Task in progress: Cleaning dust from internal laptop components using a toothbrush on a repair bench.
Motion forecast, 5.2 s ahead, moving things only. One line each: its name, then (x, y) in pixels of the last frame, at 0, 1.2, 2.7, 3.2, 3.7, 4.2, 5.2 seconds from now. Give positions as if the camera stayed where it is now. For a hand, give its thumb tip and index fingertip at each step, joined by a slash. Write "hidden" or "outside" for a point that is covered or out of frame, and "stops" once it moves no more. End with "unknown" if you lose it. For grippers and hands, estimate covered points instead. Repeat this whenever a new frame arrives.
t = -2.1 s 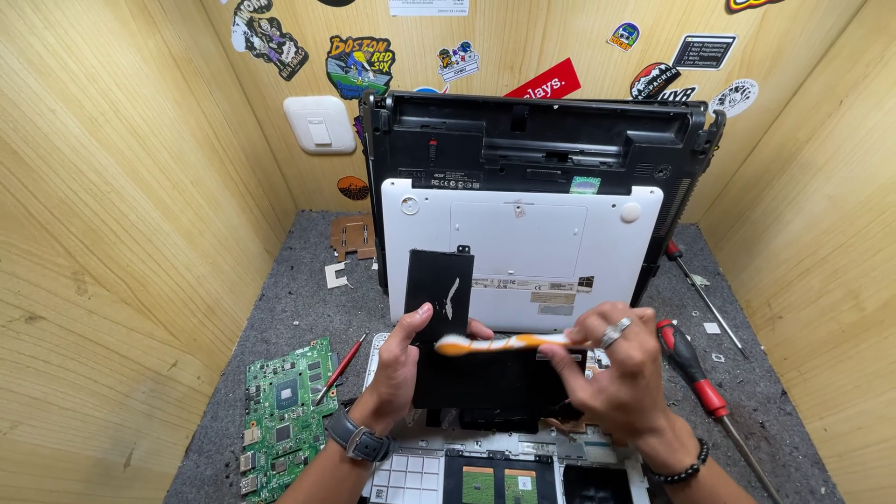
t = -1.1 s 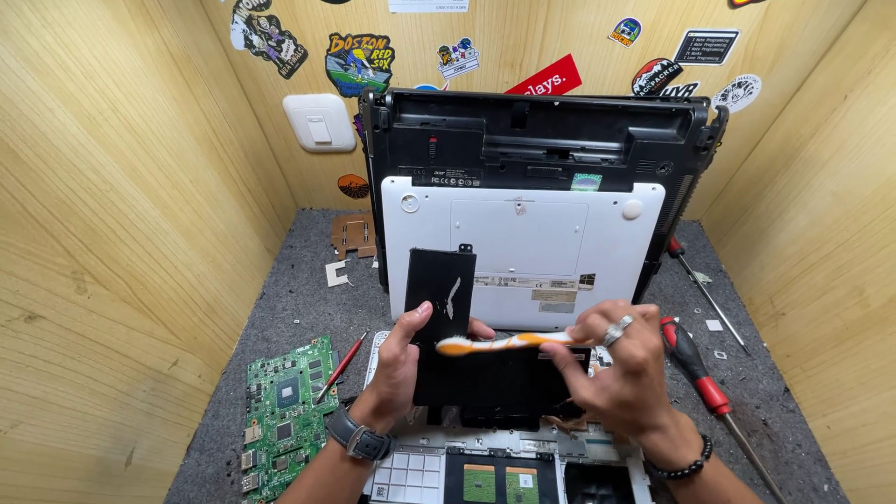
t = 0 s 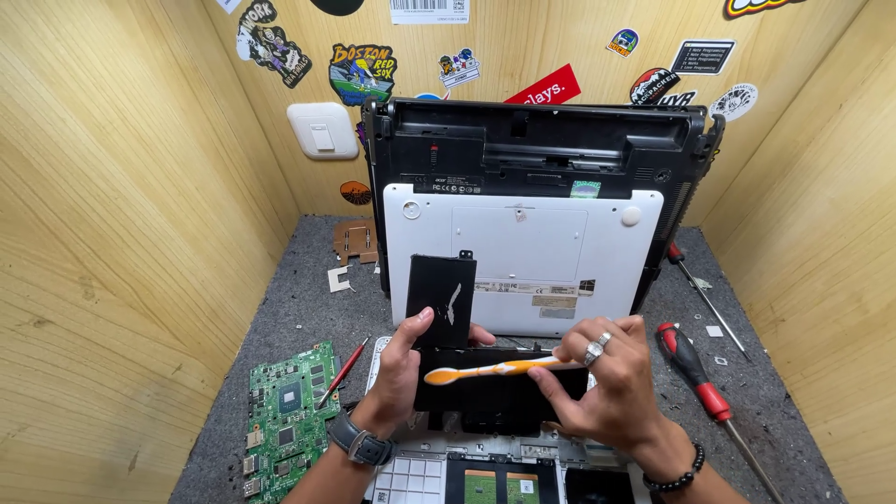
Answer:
orange and white toothbrush: (504, 368) (515, 363) (512, 359) (522, 336) (518, 343) (509, 359) (500, 372)
left hand: (430, 308)/(487, 340) (429, 308)/(488, 340) (432, 310)/(490, 343) (426, 312)/(458, 329) (429, 308)/(487, 335) stops
right hand: (532, 369)/(564, 368) (542, 364)/(574, 365) (538, 364)/(571, 366) (547, 344)/(579, 351) (542, 351)/(577, 358) (537, 366)/(570, 369) (523, 380)/(561, 382)

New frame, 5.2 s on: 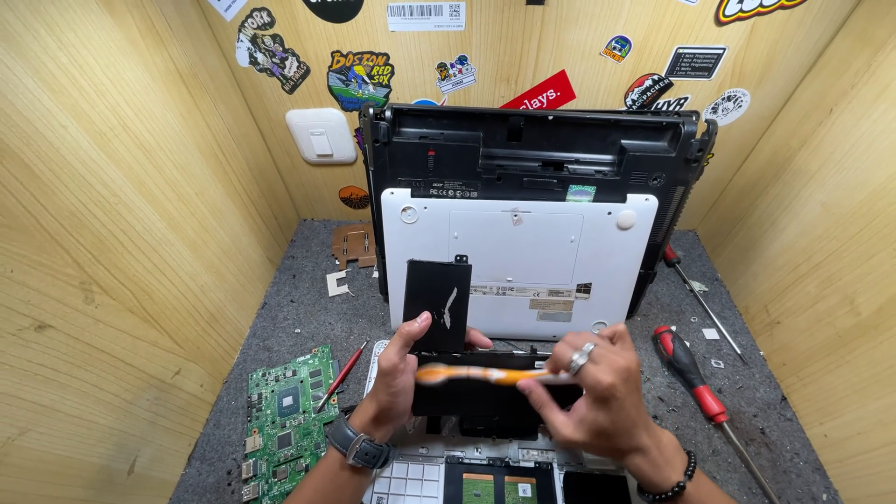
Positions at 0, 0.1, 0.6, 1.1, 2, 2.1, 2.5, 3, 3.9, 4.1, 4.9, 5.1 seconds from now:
orange and white toothbrush: (498, 375) (497, 380) (529, 337) (504, 365) (506, 362) (529, 337) (527, 341) (507, 360) (514, 371) (524, 352) (499, 377) (527, 339)
right hand: (522, 383)/(559, 385) (523, 385)/(564, 388) (550, 351)/(583, 358) (528, 373)/(566, 376) (534, 372)/(569, 373) (551, 348)/(587, 358) (549, 352)/(585, 359) (532, 366)/(567, 368) (537, 376)/(577, 380) (548, 363)/(584, 368) (521, 385)/(563, 389) (547, 351)/(587, 364)

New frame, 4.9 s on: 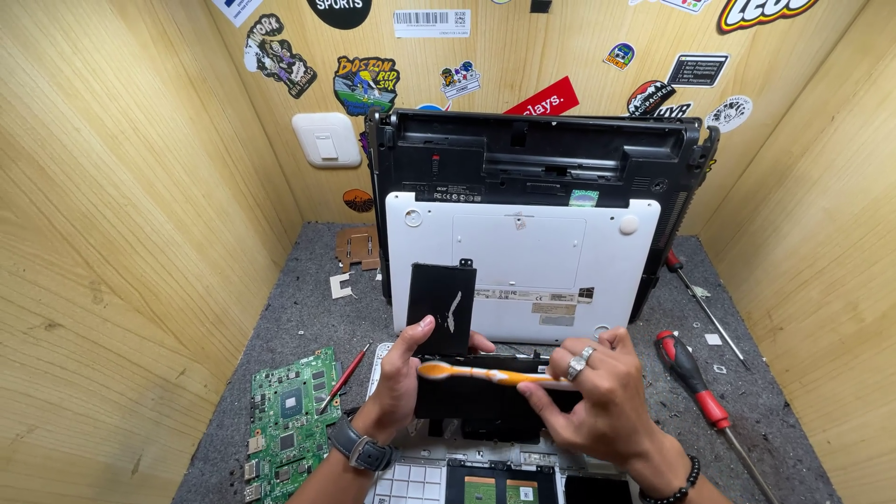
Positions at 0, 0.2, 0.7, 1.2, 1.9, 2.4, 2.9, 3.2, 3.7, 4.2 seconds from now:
orange and white toothbrush: (500, 377) (527, 339) (546, 308) (487, 344) (527, 300) (544, 294) (514, 323) (540, 296) (541, 308) (569, 294)
black L-shaped laptop battery: (472, 386) (467, 376) (470, 381) (485, 387) (477, 385) (475, 383) (477, 384) (476, 387) (473, 385) (403, 320)
left hand: (432, 317)/(486, 347) (427, 314)/(484, 341) (447, 356)/(484, 334) (471, 369)/(471, 353) (468, 341)/(487, 334) (461, 335)/(490, 354) (463, 343)/(475, 331) (465, 341)/(490, 354) (438, 332)/(484, 341) (311, 285)/(371, 282)
right hand: (522, 384)/(563, 388) (547, 351)/(587, 364) (570, 341)/(572, 334) (541, 355)/(528, 336) (575, 328)/(567, 303) (589, 319)/(577, 292) (560, 329)/(546, 316) (590, 313)/(579, 289) (580, 328)/(578, 326) (621, 310)/(618, 307)

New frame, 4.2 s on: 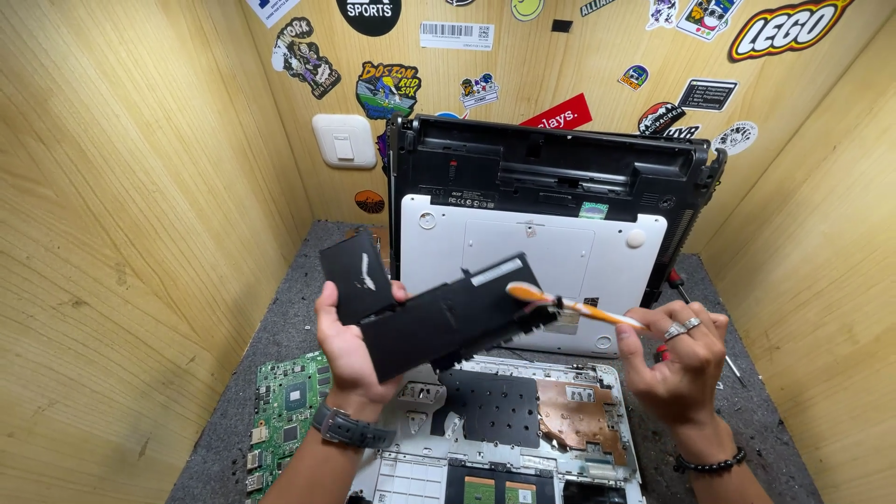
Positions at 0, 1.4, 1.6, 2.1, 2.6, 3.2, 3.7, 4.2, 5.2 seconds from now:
orange and white toothbrush: (577, 307) (512, 416) (549, 370) (469, 404) (433, 459) (433, 470) (454, 445) (459, 428) (484, 414)
black L-shaped laptop battery: (414, 322) (400, 319) (410, 331) (390, 319) (368, 302) (400, 320) (331, 289) (286, 290) (312, 305)
left hand: (328, 282)/(386, 282) (331, 278)/(373, 286) (351, 278)/(383, 279) (319, 281)/(368, 300) (298, 280)/(345, 287) (365, 283)/(389, 296) (283, 264)/(296, 259) (195, 283)/(238, 299) (273, 298)/(265, 315)
right hand: (627, 324)/(624, 322) (538, 403)/(540, 393) (574, 366)/(591, 361) (501, 409)/(502, 391) (505, 454)/(456, 441) (491, 469)/(460, 454) (507, 441)/(484, 432) (508, 431)/(491, 416) (532, 405)/(518, 394)

